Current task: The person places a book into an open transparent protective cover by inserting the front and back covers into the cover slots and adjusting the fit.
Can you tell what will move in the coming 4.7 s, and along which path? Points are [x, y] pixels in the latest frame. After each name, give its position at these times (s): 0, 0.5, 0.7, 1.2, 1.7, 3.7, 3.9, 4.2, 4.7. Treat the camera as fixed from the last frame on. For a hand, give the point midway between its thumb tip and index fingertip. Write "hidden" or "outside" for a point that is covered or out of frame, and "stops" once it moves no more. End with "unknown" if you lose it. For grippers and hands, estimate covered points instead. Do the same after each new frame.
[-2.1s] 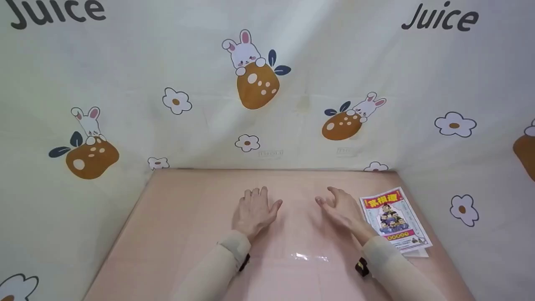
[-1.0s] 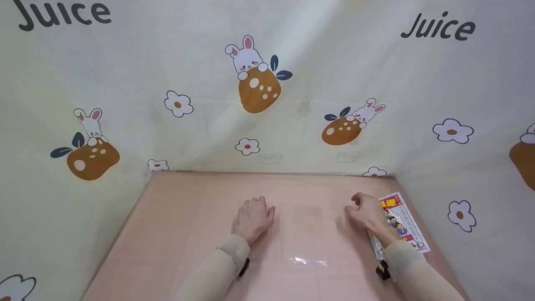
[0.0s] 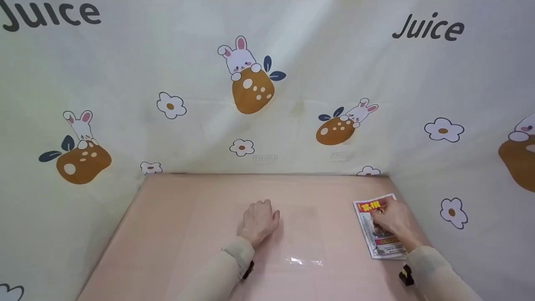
left hand: [270, 213] [281, 213] [289, 215] [308, 218] [327, 223] unknown
right hand: [376, 211] [380, 217] [380, 221] [379, 229] [380, 230] unknown

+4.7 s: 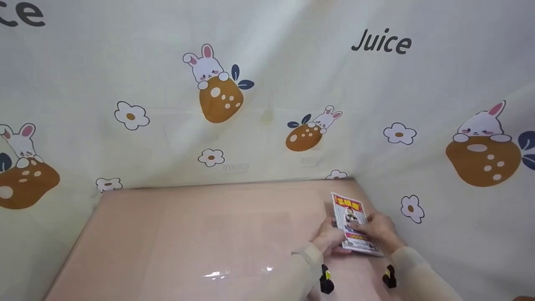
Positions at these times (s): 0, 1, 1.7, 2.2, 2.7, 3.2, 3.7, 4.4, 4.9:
colorful paperback book: [355, 224] [335, 216] [322, 213] [307, 212] [293, 212] [280, 224] [274, 233] [270, 239] [271, 237]
left hand: [340, 233] [317, 226] [302, 229] [287, 229] [274, 227] [257, 237] [250, 244] [247, 247] [262, 241]
right hand: [355, 227] [346, 214] [331, 211] [317, 209] [304, 211] [291, 221] [284, 228] [282, 236] [283, 230]

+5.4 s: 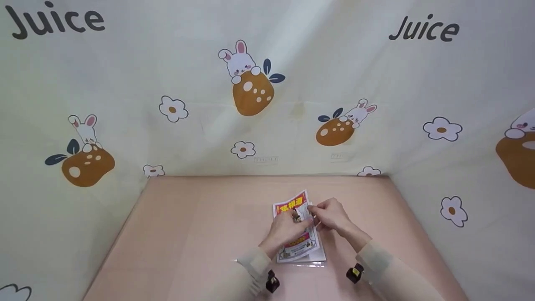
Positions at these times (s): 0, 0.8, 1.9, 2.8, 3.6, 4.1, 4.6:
left hand: [303, 222] [293, 215] [244, 226] [247, 226] [242, 221] stops
right hand: [306, 215] [292, 210] [268, 215] [264, 222] [259, 225] [258, 228] [256, 227]

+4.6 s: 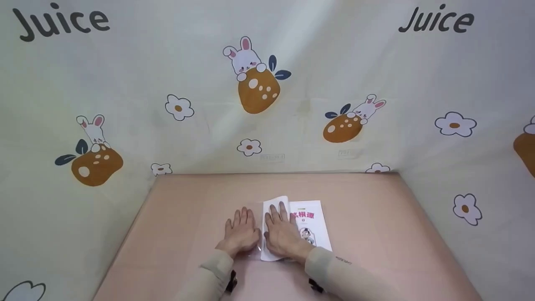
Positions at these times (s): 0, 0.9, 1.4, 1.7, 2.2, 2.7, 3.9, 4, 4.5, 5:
colorful paperback book: [295, 230] [293, 230] [291, 230] [290, 230] [280, 230] stops
left hand: [250, 221] [251, 224] [252, 224] [252, 225] [251, 224] [253, 223] [291, 233] stops
right hand: [263, 225] [270, 221] [264, 224] [273, 225] [262, 226] [267, 222] [315, 227] [315, 228] [311, 231] [317, 225]

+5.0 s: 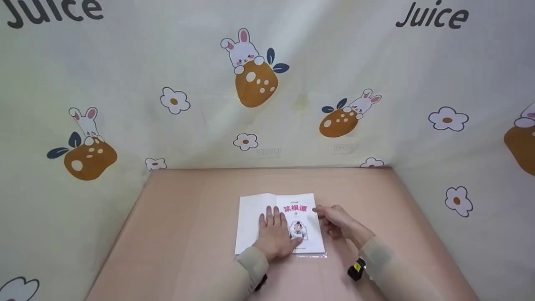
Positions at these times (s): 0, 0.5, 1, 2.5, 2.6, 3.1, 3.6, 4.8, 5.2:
colorful paperback book: [278, 223] [278, 223] [278, 221] [281, 219] [280, 219] [274, 218] [274, 220] [272, 223] [267, 221]
left hand: [288, 228] [290, 227] [298, 220] [288, 212] [284, 212] [258, 210] [246, 214] [245, 221] [277, 205]
right hand: [313, 218] [310, 214] [309, 206] [298, 209] [297, 209] [297, 213] [299, 216] [294, 215] [288, 213]

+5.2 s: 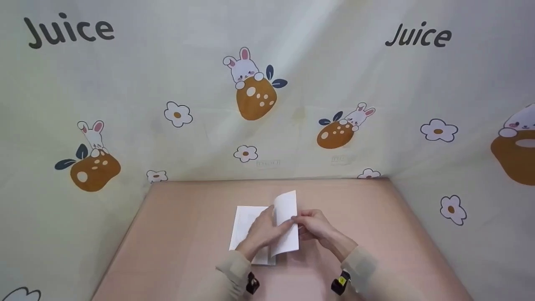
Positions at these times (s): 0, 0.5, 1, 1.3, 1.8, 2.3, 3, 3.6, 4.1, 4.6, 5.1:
left hand: [277, 215] [287, 213] [283, 217] [283, 220] [283, 227] [283, 229] [286, 229] [288, 226] [282, 220] [287, 219] [280, 221]
right hand: [288, 223] [285, 220] [295, 217] [296, 224] [292, 230] [295, 230] [294, 228] [296, 228] [294, 227] [296, 224] [299, 225]

